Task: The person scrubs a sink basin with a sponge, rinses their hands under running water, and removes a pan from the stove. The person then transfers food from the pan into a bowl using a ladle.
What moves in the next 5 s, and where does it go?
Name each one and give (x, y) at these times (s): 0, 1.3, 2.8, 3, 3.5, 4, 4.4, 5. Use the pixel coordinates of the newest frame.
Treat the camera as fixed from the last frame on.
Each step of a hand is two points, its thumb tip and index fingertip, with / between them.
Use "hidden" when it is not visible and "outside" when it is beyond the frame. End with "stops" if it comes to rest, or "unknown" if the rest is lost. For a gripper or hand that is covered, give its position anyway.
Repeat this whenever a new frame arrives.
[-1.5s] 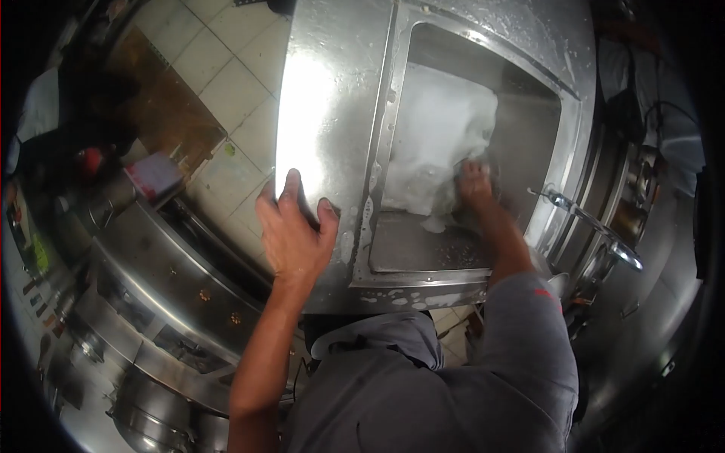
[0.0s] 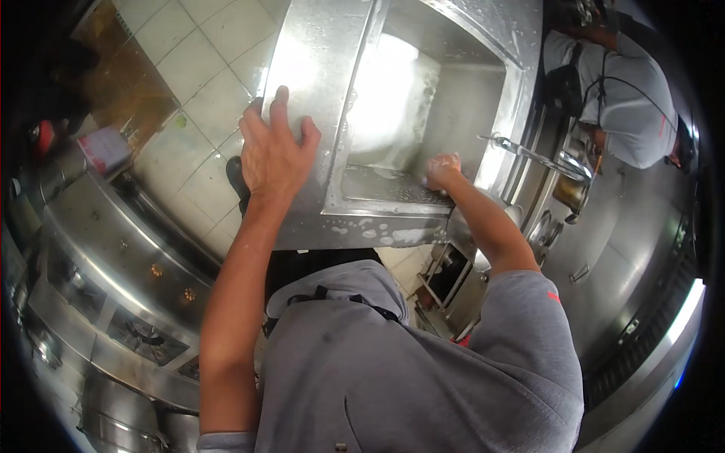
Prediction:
blue sponge: (432, 179) (431, 184) (378, 156) (394, 135) (352, 80) (351, 137) (406, 98) (381, 117)
left hand: (305, 122)/(282, 90) (311, 122)/(284, 91) (312, 112)/(281, 84) (308, 113)/(278, 86) (309, 115)/(279, 84) (312, 113)/(282, 84) (310, 113)/(278, 85) (320, 113)/(286, 84)
right hand: (431, 176)/(434, 173) (435, 195)/(433, 172) (372, 164)/(373, 154) (391, 138)/(392, 136) (349, 79)/(355, 75) (351, 143)/(349, 127) (408, 96)/(416, 90) (381, 120)/(387, 111)

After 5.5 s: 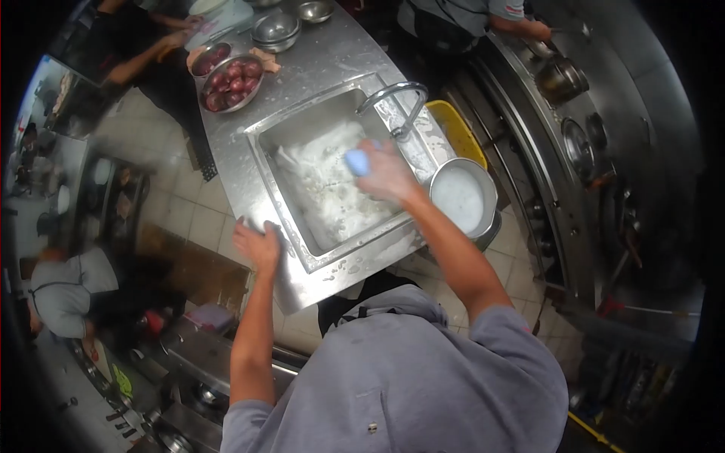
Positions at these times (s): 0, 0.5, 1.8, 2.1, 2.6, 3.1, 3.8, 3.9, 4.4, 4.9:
blue sponge: (358, 162) (450, 192) (403, 86) (425, 106) (407, 138) (468, 180) (462, 191) (461, 192) (457, 199) (457, 199)
left hand: (269, 223)/(246, 216) (370, 168)/(361, 165) (367, 97)/(367, 94) (376, 77)/(376, 109) (362, 90)/(372, 109) (363, 110)/(367, 113) (326, 189)/(333, 194) (316, 204)/(323, 208) (315, 201)/(320, 201) (328, 173)/(331, 173)
right hand: (365, 180)/(366, 153) (439, 213)/(446, 191) (399, 98)/(394, 64) (411, 99)/(424, 96) (397, 129)/(403, 129) (455, 187)/(468, 164) (400, 145)/(397, 131) (402, 138)/(398, 129) (345, 150)/(353, 148) (343, 152)/(350, 154)

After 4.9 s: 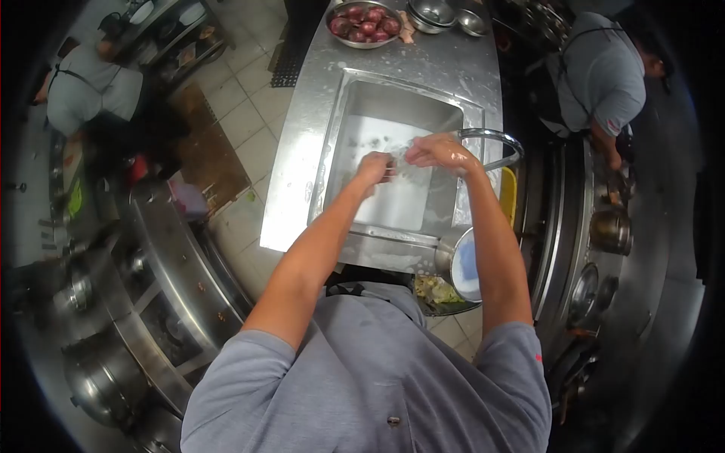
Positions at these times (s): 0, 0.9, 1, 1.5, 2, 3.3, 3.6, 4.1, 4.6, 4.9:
blue sponge: (469, 260) (469, 260) (469, 260) (467, 253) (409, 156) (414, 129) (362, 120) (357, 100) (326, 196) (338, 216)
left hand: (391, 156)/(392, 158) (341, 154)/(346, 131) (350, 145)/(352, 125) (396, 154)/(392, 149) (330, 139)/(333, 118) stops
right hand: (420, 149)/(422, 155) (430, 127)/(417, 121) (423, 135)/(410, 130) (465, 266)/(483, 247) (410, 144)/(410, 151) (401, 126)/(403, 126) (356, 116)/(363, 123) (353, 98)/(354, 100) (332, 189)/(329, 198) (336, 219)/(335, 219)

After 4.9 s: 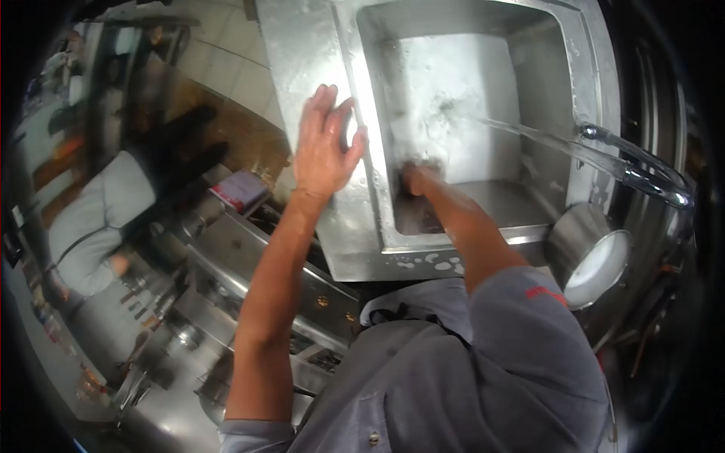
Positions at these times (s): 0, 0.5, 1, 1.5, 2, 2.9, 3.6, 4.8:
right hand: (411, 184)/(410, 180) (498, 163)/(497, 152) (528, 52)/(534, 31) (540, 93)/(549, 79) (526, 154)/(530, 142) (401, 126)/(392, 105) (462, 95)/(470, 75) (442, 132)/(444, 125)

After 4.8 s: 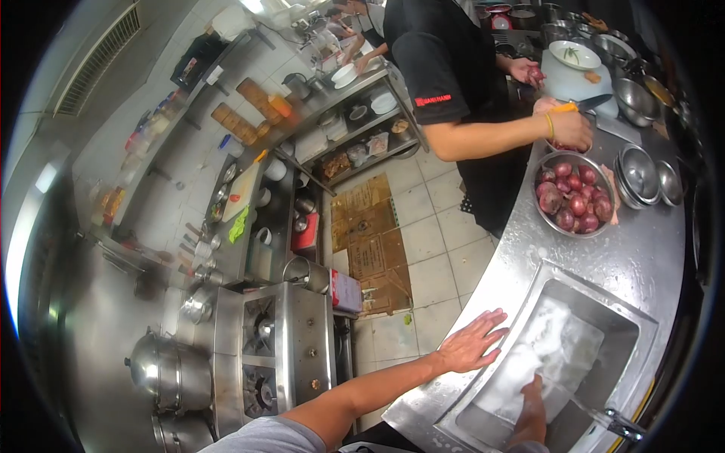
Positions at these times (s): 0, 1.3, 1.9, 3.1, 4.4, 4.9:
blue sponge: hidden (531, 423) outside stops
left hand: (497, 349)/(506, 328) (532, 374)/(541, 360) (597, 389)/(602, 395) unknown
right hand: (517, 380)/(521, 376) outside/(541, 438) (580, 450)/(583, 436) unknown

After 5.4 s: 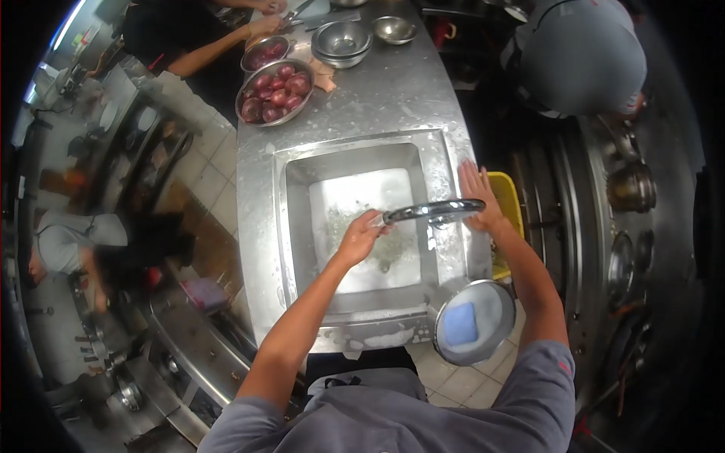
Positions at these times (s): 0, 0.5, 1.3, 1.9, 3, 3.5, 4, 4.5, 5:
round metal soap pot: (473, 320) (473, 320) (473, 320) (473, 320) (473, 320) (473, 320) (473, 320) (473, 319) (387, 345)
left hand: (383, 218)/(389, 215) (319, 210)/(322, 211) (350, 154)/(346, 146) (400, 222)/(405, 220) (359, 312)/(353, 308) (341, 202)/(349, 197) (382, 244)/(390, 240) (371, 239)/(375, 234) (355, 343)/(352, 328)
right hand: (456, 198)/(464, 166) (451, 135)/(450, 113) (369, 170)/(358, 166) (510, 231)/(504, 223) (360, 203)/(347, 204) (374, 181)/(365, 176) (403, 232)/(410, 230) (502, 325)/(507, 320) (424, 359)/(424, 347)

